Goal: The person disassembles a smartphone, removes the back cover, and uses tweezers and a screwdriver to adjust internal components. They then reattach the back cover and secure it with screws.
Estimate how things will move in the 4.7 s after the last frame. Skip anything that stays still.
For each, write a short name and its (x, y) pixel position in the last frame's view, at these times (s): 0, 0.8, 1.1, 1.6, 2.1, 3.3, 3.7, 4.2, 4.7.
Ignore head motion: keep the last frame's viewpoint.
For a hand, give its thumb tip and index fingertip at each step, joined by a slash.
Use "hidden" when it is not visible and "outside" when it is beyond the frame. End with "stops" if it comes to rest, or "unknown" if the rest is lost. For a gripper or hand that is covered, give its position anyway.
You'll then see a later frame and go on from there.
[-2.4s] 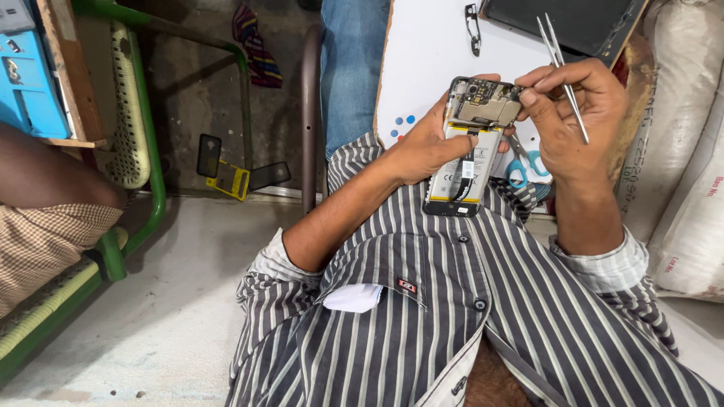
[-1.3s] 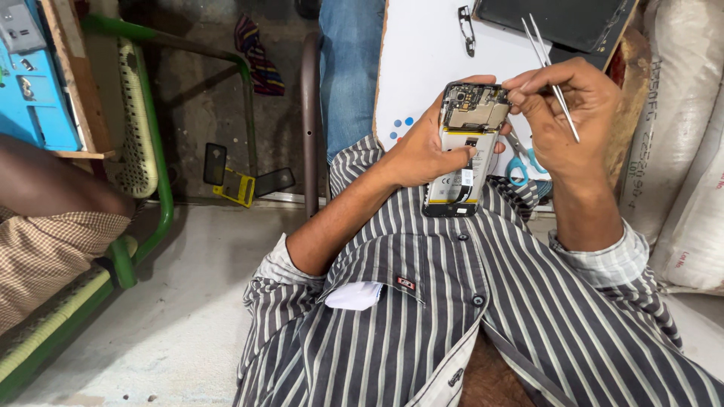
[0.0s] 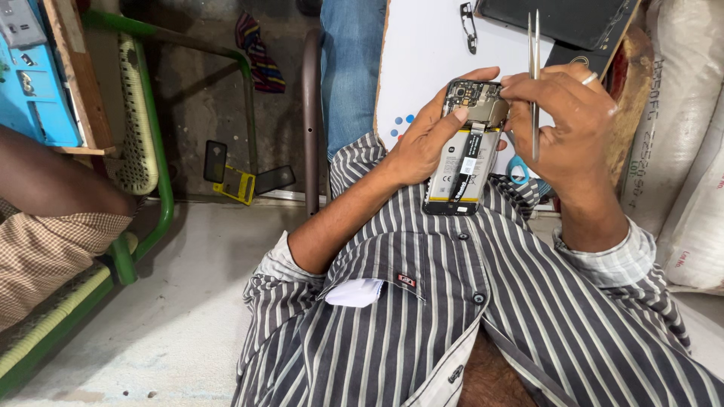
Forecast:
opened smartphone with exposed battery: (465, 148) (472, 147) (473, 148) (482, 149) (497, 163) (501, 173) (500, 163) (495, 168) (500, 171)
phone motherboard: (475, 104) (483, 104) (486, 105) (494, 108) (509, 122) (513, 131) (507, 118) (509, 126) (514, 129)
metal tweezers: (534, 86) (555, 69) (564, 69) (557, 85) (564, 88) (554, 91) (577, 86) (549, 124) (552, 124)
left hand: (464, 109)/(490, 74) (477, 106)/(504, 74) (479, 109)/(505, 77) (490, 113)/(511, 79) (515, 130)/(521, 76) (513, 139)/(511, 87) (504, 125)/(506, 79) (501, 139)/(505, 95) (507, 145)/(508, 100)
right hand: (517, 96)/(511, 91) (519, 83)/(533, 71) (527, 84)/(540, 74) (529, 94)/(528, 88) (528, 100)/(530, 95) (520, 115)/(519, 111) (534, 103)/(541, 86) (521, 146)/(528, 124) (519, 143)/(528, 129)

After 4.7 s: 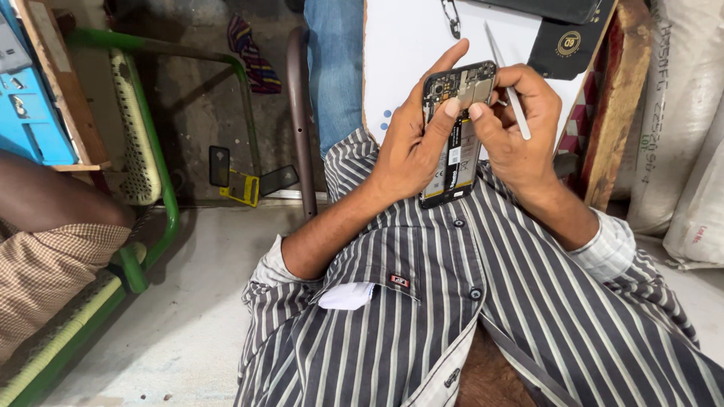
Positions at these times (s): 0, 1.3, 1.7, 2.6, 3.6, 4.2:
opened smartphone with exposed battery: (456, 136) (439, 110) (442, 107) stops
phone motherboard: (462, 88) (433, 60) (434, 55) stops
metal tweezers: (507, 81) (462, 65) (462, 65) (465, 73) stops
left hand: (454, 105)/(455, 58) (409, 71)/(460, 56) (410, 67)/(463, 56) (405, 63)/(463, 59) stops
right hand: (475, 105)/(484, 90) (456, 107)/(443, 82) (455, 105)/(442, 76) (450, 100)/(443, 72) (446, 99)/(443, 69) (437, 105)/(447, 70)

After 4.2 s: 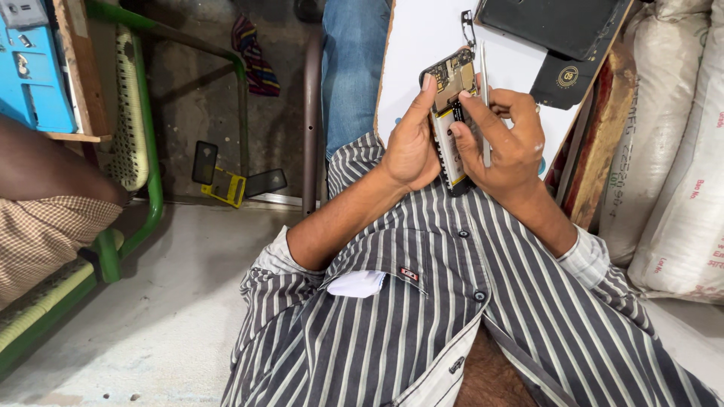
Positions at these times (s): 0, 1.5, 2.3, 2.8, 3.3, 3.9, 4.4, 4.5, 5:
opened smartphone with exposed battery: (455, 124) (458, 128) (454, 124) (453, 123) (415, 111) (420, 118) (420, 121) (418, 119) (384, 102)
phone motherboard: (451, 77) (459, 79) (450, 77) (449, 80) (398, 71) (414, 76) (415, 77) (413, 75) (371, 57)
metal tweezers: (485, 102) (469, 105) (478, 86) (504, 78) (625, 47) (545, 56) (562, 76) stops
black flip phone case: (550, 20) (550, 20) (550, 20) (550, 20) (550, 20) (550, 20) (550, 20) outside (505, 67)
left hand: (425, 80)/(479, 81) (435, 80)/(485, 75) (429, 80)/(477, 64) (423, 82)/(468, 54) (373, 76)/(407, 39) (388, 68)/(421, 39) (427, 88)/(432, 54) (422, 87)/(427, 50) (379, 72)/(385, 34)
right hand: (452, 125)/(466, 95) (432, 146)/(466, 100) (441, 132)/(458, 98) (440, 135)/(463, 99) (517, 104)/(527, 77) (472, 125)/(494, 84) (537, 70)/(584, 7) (546, 63)/outside (498, 113)/(536, 68)

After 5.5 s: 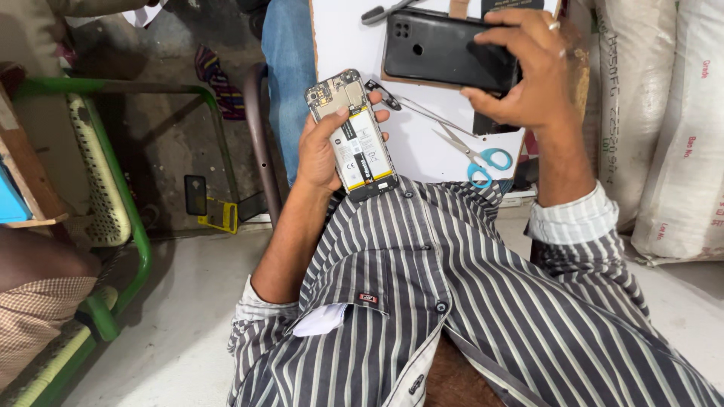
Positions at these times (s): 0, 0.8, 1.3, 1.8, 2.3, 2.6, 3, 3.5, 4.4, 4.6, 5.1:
opened smartphone with exposed battery: (352, 136) (350, 134) (350, 132) (357, 130) (342, 135) (343, 137) (356, 142) (372, 140) (396, 142) stops
phone motherboard: (336, 96) (333, 94) (333, 93) (342, 89) (322, 95) (323, 98) (340, 102) (360, 101) (373, 103) hidden hidden
black flip phone case: (450, 50) (437, 55) (451, 16) stops
black plastic motherboard cover: hidden hidden hidden hidden (439, 58) (438, 61) (438, 61) (455, 64) (408, 100) (398, 102) (394, 102)
left hand: (345, 108)/(357, 83) (341, 105)/(354, 83) (342, 103)/(353, 78) (351, 101)/(358, 67) (331, 108)/(344, 84) (333, 111)/(346, 87) (345, 113)/(363, 89) (309, 96)/(381, 79) (342, 87)/(406, 68) (347, 88)/(410, 70) (378, 105)/(409, 75)
right hand: (471, 91)/(488, 48) (450, 94)/(465, 38) unknown

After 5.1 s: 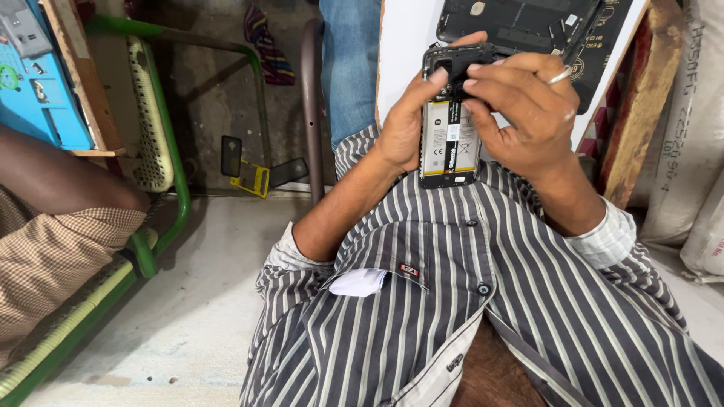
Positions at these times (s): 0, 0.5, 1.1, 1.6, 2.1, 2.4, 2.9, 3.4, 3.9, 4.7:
black plastic motherboard cover: (456, 71) (462, 72) (457, 79) (457, 78) (458, 79) (455, 76) (458, 77) (458, 78) (459, 77) (546, 79)
left hand: (439, 72)/(477, 42) (444, 102)/(480, 41) (461, 83)/(474, 34) (464, 81)/(472, 31) (464, 85)/(470, 35) (461, 82)/(471, 37) (468, 108)/(470, 46) (474, 108)/(464, 51) (465, 89)/(468, 60) (459, 90)/(476, 65)
right hand: (465, 99)/(472, 85) (454, 104)/(463, 97) (507, 64)/(512, 40) (494, 63)/(493, 48) (490, 82)/(494, 51) (496, 76)/(489, 41) (489, 101)/(499, 49) (500, 95)/(503, 50) (477, 106)/(489, 83) (585, 50)/(577, 44)

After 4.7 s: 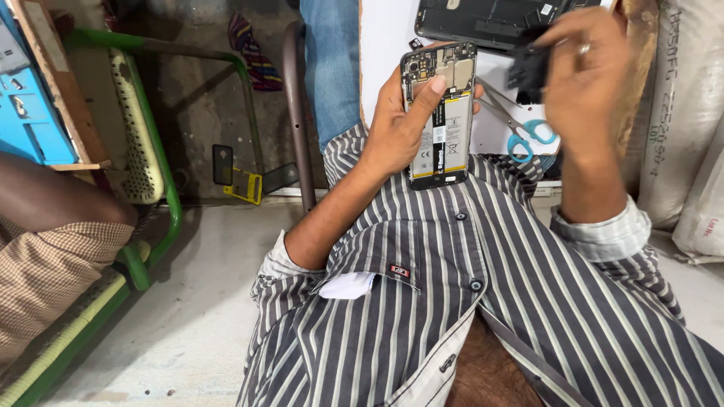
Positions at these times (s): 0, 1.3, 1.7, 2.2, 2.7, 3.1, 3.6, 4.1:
opened smartphone with exposed battery: (439, 115) (447, 119) (449, 121) (441, 119) (434, 121) (429, 123) (419, 122) (427, 120)
phone motherboard: (439, 70) (449, 75) (453, 78) (442, 75) (434, 76) (428, 80) (414, 79) (421, 76)
black plastic motherboard cover: (528, 68) (487, 107) (489, 108) (484, 110) (479, 112) (475, 121) (469, 128) (539, 52)
left hand: (439, 82)/(456, 56) (455, 85)/(455, 54) (457, 95)/(455, 58) (446, 92)/(450, 68) (440, 94)/(444, 75) (433, 98)/(436, 79) (422, 97)/(425, 81) (428, 91)/(436, 73)
right hand: (565, 36)/(557, 30) (488, 90)/(477, 83) (486, 90)/(477, 88) (478, 88)/(472, 87) (469, 95)/(464, 84) (463, 124)/(462, 90) (463, 139)/(460, 106) (534, 55)/(574, 1)

